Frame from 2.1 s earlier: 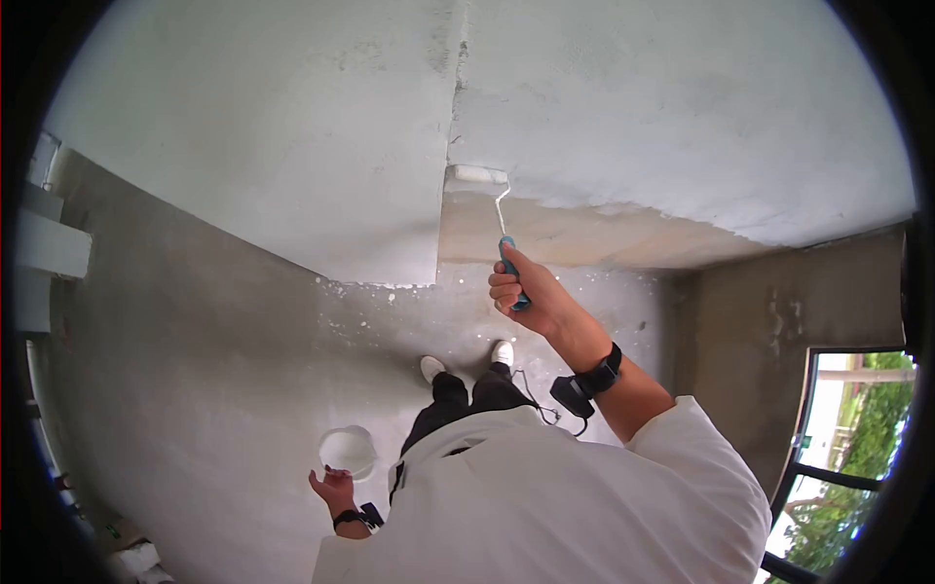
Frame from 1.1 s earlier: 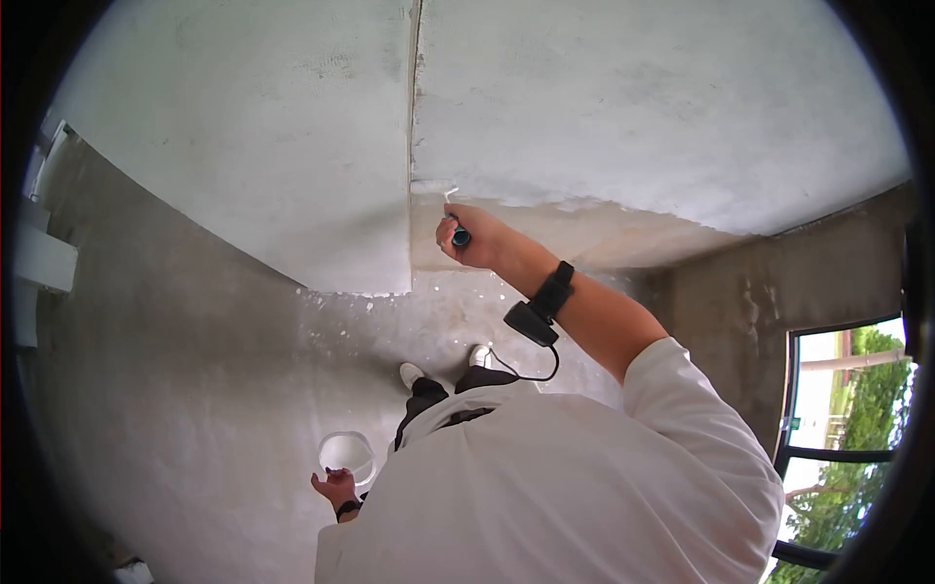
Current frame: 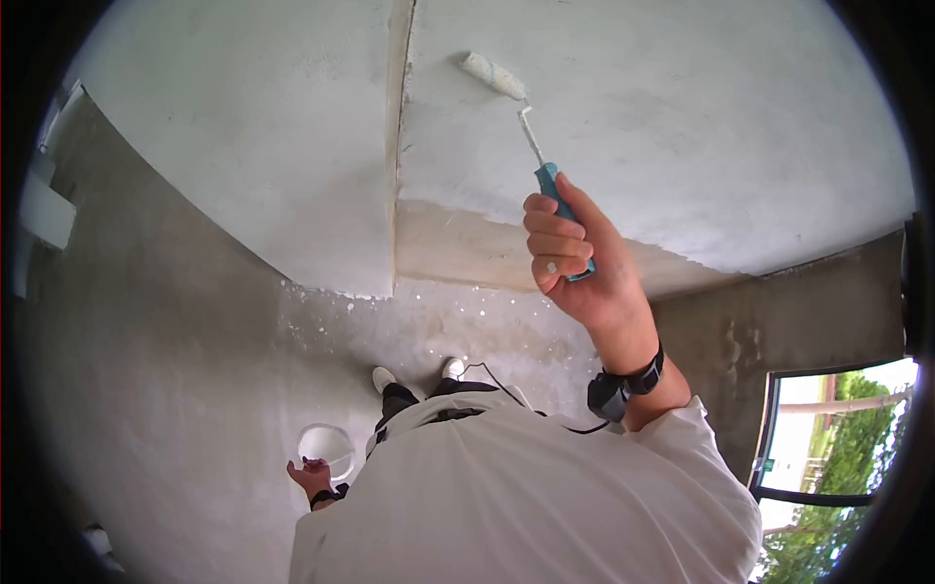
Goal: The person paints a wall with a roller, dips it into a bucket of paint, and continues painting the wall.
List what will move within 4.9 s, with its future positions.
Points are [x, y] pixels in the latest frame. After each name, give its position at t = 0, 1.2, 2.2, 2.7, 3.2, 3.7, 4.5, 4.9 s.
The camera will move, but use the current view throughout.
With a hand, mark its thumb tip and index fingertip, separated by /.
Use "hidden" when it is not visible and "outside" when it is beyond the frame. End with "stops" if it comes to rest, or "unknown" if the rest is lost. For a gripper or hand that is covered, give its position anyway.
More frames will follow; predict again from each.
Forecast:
small paint roller with teal handle: [529, 134] [619, 213] [614, 267] [600, 270] [666, 234] [694, 178] [448, 329] [368, 404]
white paint bucket: [326, 453] [335, 423] [316, 448] [326, 441] [336, 435] [337, 440] [304, 424] [303, 439]
left hand: [286, 462]/[302, 460] [283, 431]/[301, 435] [267, 459]/[283, 462] unknown
right hand: [561, 184]/[561, 213] [621, 262]/[612, 270] [600, 280]/[585, 288] [594, 296]/[585, 312] [650, 268]/[639, 281] [677, 226]/[667, 236] [498, 369]/[510, 366] [433, 416]/[442, 404]

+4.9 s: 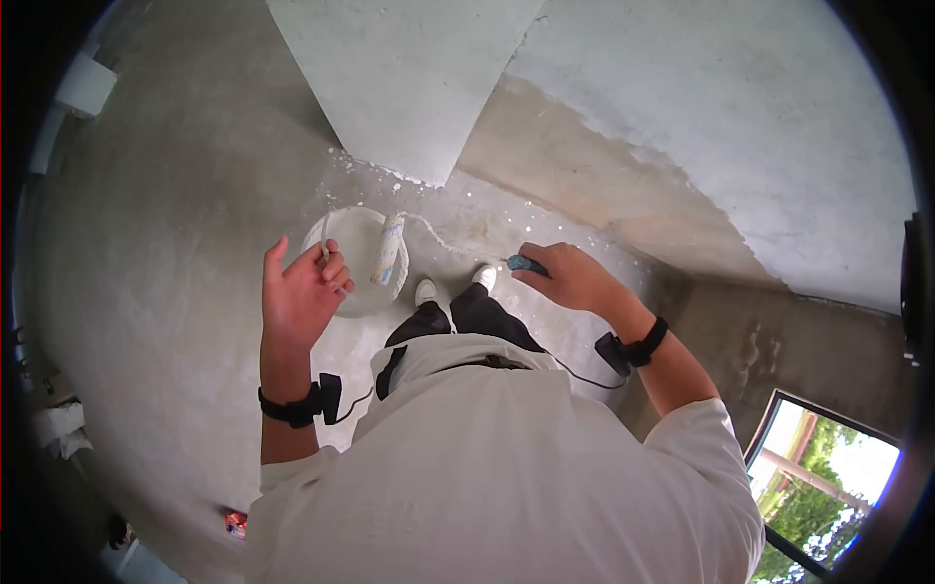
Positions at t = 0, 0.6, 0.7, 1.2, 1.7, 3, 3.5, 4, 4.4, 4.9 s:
small paint roller with teal handle: [443, 244] [398, 267] [400, 262] [436, 271] [434, 267] [416, 266] [454, 268] [446, 266] [438, 269] [447, 276]
white paint bucket: [355, 261] [383, 277] [387, 272] [388, 276] [395, 274] [409, 280] [399, 269] [398, 264] [391, 271] [393, 280]
left hand: [286, 237]/[328, 251] [287, 245]/[368, 248] [289, 244]/[370, 247] [280, 251]/[357, 245] [294, 245]/[373, 241] [305, 245]/[391, 241] [297, 238]/[381, 230] [290, 234]/[378, 229] [296, 235]/[381, 233] [303, 239]/[384, 237]
right hand: [520, 274]/[529, 266] [454, 281]/[477, 271] [455, 282]/[475, 273] [520, 306]/[519, 303] [479, 290]/[497, 286] [480, 295]/[505, 288] [536, 309]/[562, 300] [521, 303]/[534, 291] [513, 310]/[521, 295] [514, 320]/[523, 306]

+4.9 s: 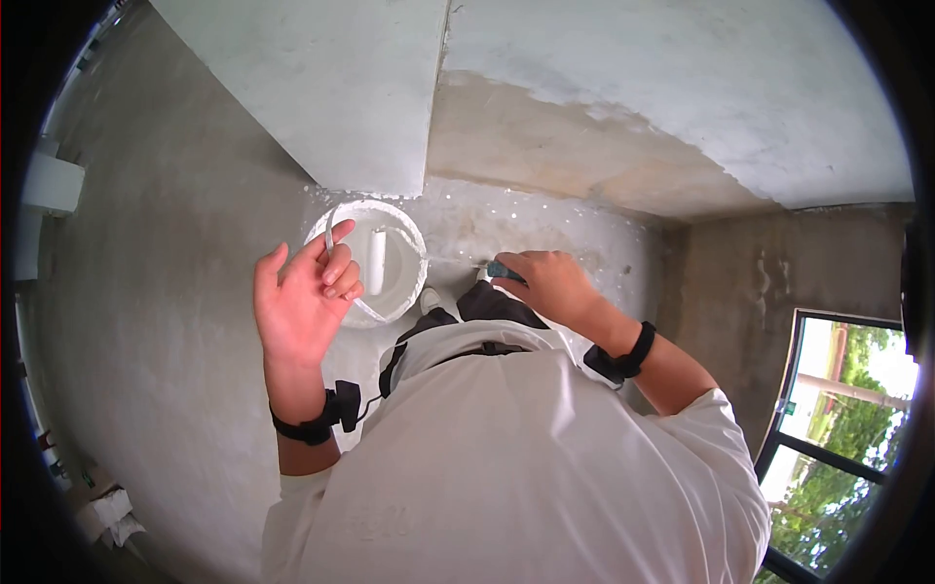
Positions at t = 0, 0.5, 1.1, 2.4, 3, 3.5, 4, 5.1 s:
small paint roller with teal handle: [427, 258] [425, 266] [468, 266] [518, 274] [588, 216] [556, 130] [564, 132] [542, 128]
white paint bucket: [368, 261] [393, 274] [435, 295] [503, 303] [454, 286] [353, 256] [321, 316] [326, 329]
right hand: [500, 283]/[506, 269] [510, 293]/[516, 277] [552, 301]/[553, 279] [607, 292]/[601, 268] [652, 271]/[658, 256] [618, 172]/[625, 162] [608, 170]/[616, 168] [589, 166]/[600, 165]

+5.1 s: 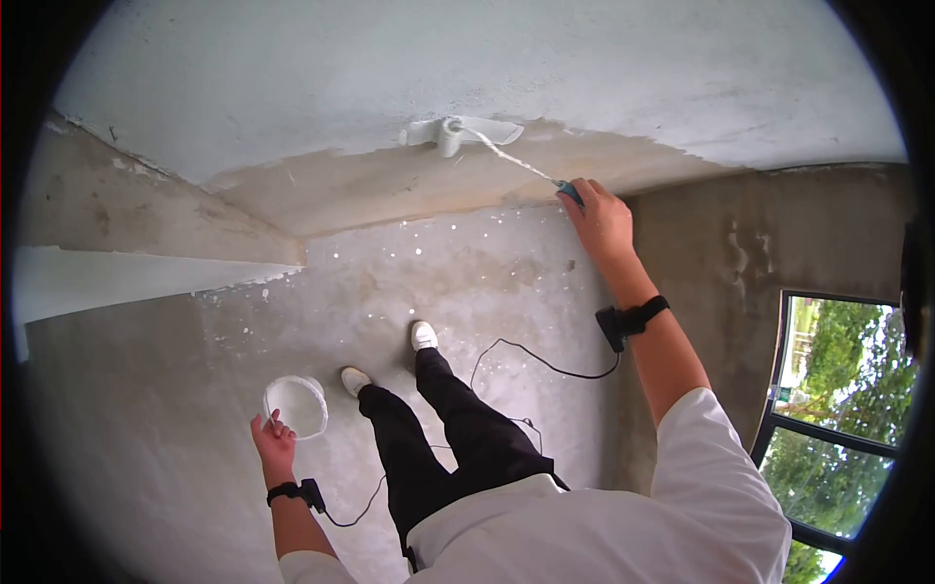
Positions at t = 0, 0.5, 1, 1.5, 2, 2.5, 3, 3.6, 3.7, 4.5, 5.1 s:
small paint roller with teal handle: [503, 155] [554, 165] [506, 151] [548, 157] [566, 161] [438, 164] [567, 159] [566, 160] [616, 169] [638, 162] [596, 154]
white paint bucket: [295, 407] [296, 406] [300, 406] [299, 395] [295, 400] [284, 409] [262, 422] [272, 416] [283, 413] [443, 367] [411, 449]
left hand: [257, 413]/[275, 413] [262, 409]/[278, 409] [263, 410]/[280, 411] [261, 398]/[279, 399] [259, 400]/[276, 402] [249, 414]/[266, 414] [234, 422]/[249, 422] [239, 412]/[255, 414] [249, 410]/[266, 412] [398, 377]/[417, 376] [392, 465]/[402, 458]
right hand: [564, 196]/[576, 191] [598, 217]/[607, 215] [569, 196]/[582, 194] [593, 210]/[603, 212] [602, 215]/[610, 216] [510, 207]/[524, 205] [596, 216]/[608, 223] [602, 212]/[612, 214] [637, 218]/[643, 221] [665, 201]/[670, 205] [625, 209]/[625, 209]

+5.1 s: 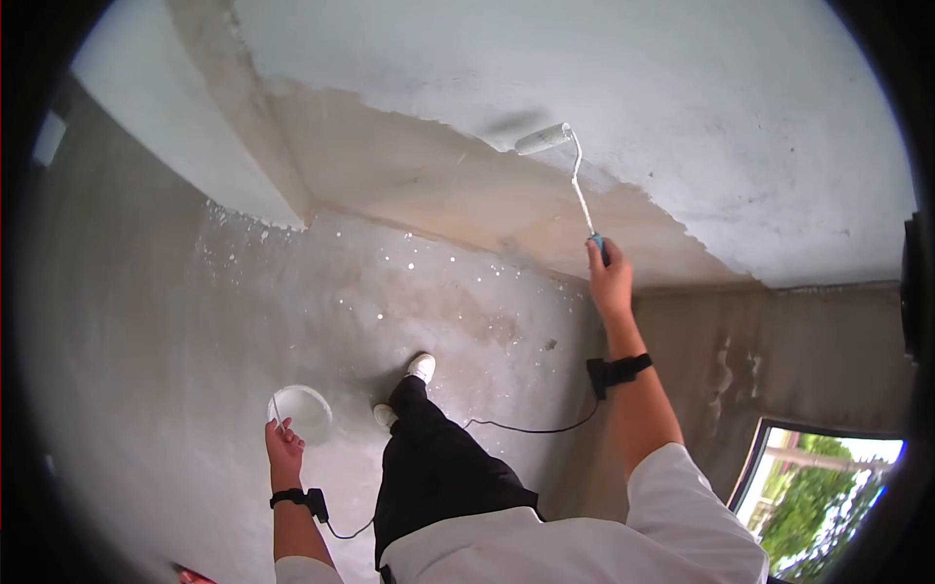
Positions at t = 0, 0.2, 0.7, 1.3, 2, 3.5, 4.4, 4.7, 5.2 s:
small paint roller with teal handle: [576, 181] [574, 172] [441, 126] [479, 133] [513, 172] [418, 146] [625, 222] [498, 160] [531, 174]
white paint bucket: [299, 416] [296, 464] [343, 531] [332, 488] [325, 486] stops
left hand: [273, 418]/[288, 420] [273, 467]/[287, 465] [322, 537]/[333, 531] [311, 509]/[322, 500] [302, 502]/[313, 493] [299, 499]/[312, 491] stops
right hand: [592, 244]/[594, 249] [620, 222]/[628, 226] [497, 175]/[509, 179] [535, 182]/[553, 175] [552, 232]/[568, 229] [478, 188]/[498, 181] [645, 272]/[657, 275] [545, 218]/[563, 216] [570, 223]/[584, 223]

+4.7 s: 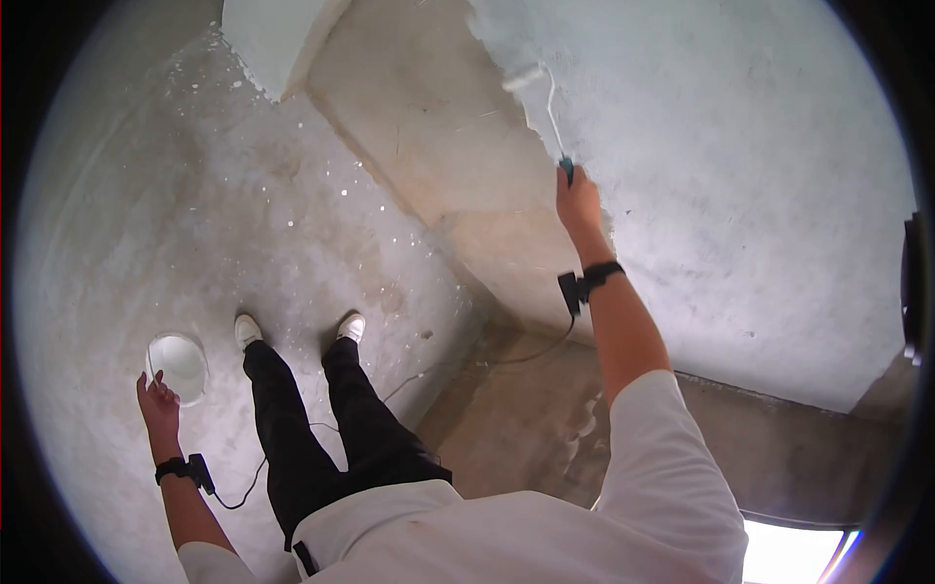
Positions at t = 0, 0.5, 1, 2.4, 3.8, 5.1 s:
small paint roller with teal handle: [549, 109] [552, 141] [589, 222] [612, 218] [625, 169] [661, 230]
white paint bucket: [177, 368] [173, 376] [182, 355] [180, 361] [149, 372] [141, 364]
left hand: [142, 370]/[160, 369] [138, 373]/[155, 374] [146, 356]/[164, 357] [147, 358]/[165, 358] [120, 378]/[138, 373] [112, 372]/[129, 369]
right hand: [560, 171]/[569, 179] [562, 194]/[571, 201] [590, 270]/[596, 276] [613, 267]/[618, 276] [638, 222]/[645, 235] [658, 276]/[662, 289]

